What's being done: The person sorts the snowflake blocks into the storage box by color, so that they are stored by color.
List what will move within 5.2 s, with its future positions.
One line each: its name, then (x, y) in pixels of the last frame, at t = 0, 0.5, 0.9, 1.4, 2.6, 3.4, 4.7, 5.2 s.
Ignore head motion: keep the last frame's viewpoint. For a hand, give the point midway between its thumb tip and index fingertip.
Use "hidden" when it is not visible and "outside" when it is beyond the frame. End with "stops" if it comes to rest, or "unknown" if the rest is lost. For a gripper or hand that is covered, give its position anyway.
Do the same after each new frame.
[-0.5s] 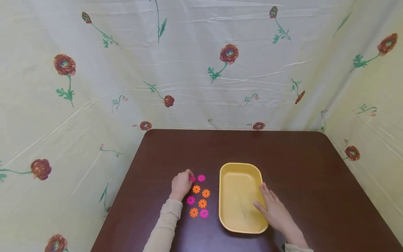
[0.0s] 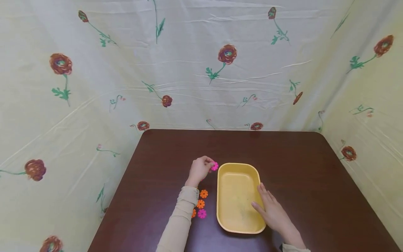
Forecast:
pink snowflake block: (215, 167) (243, 173) (247, 182) stops
pink snowflake block: (199, 179) (199, 179) (199, 179) (199, 179) (199, 179) (199, 179) (230, 168) (239, 173)
left hand: (208, 163) (234, 171) (240, 181) (239, 184) (194, 174) (192, 179) (221, 166) (229, 173)

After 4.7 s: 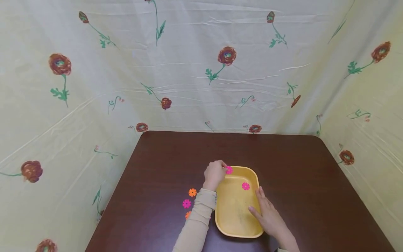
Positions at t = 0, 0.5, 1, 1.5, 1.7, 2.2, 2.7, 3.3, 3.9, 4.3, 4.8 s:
pink snowflake block: (229, 170) (238, 175) (238, 184) stops
left hand: (219, 168) (228, 175) (229, 183) (228, 182) (229, 182) (231, 171) (213, 162) (187, 183) (181, 198) stops

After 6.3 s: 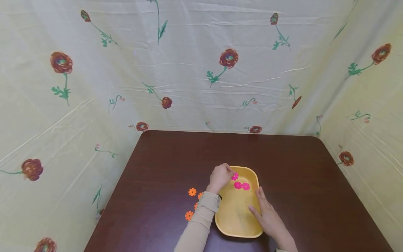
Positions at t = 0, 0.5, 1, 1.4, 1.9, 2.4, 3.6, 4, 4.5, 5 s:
pink snowflake block: (234, 176) (246, 191) (247, 194) stops
pink snowflake block: (200, 216) (200, 216) (200, 216) (200, 216) (200, 216) (200, 216) (200, 216) (202, 215) (201, 211) (206, 188)
left hand: (226, 173) (238, 186) (239, 191) (236, 191) (241, 181) (225, 170) (194, 212) (195, 213) (194, 211) (200, 184)

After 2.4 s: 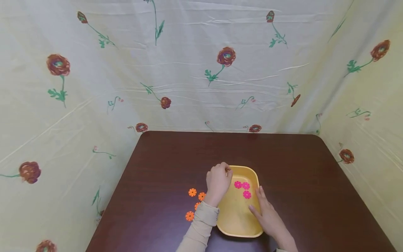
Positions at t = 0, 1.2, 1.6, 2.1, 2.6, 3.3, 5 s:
pink snowflake block: (200, 217) (200, 217) (202, 216) (200, 211) (205, 188) (238, 172) (240, 193)
left hand: (224, 170) (194, 213) (194, 214) (194, 211) (199, 184) (229, 168) (230, 187)

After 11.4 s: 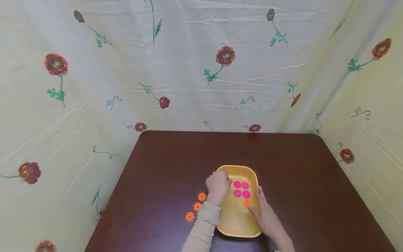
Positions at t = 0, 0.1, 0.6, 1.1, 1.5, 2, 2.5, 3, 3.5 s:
orange snowflake block: (202, 197) (202, 197) (202, 197) (202, 197) (203, 196) (203, 195) (205, 184) (229, 183) (241, 196)
left hand: (223, 181) (219, 180) (204, 183) (197, 193) (196, 196) (195, 193) (198, 182) (221, 181) (232, 191)

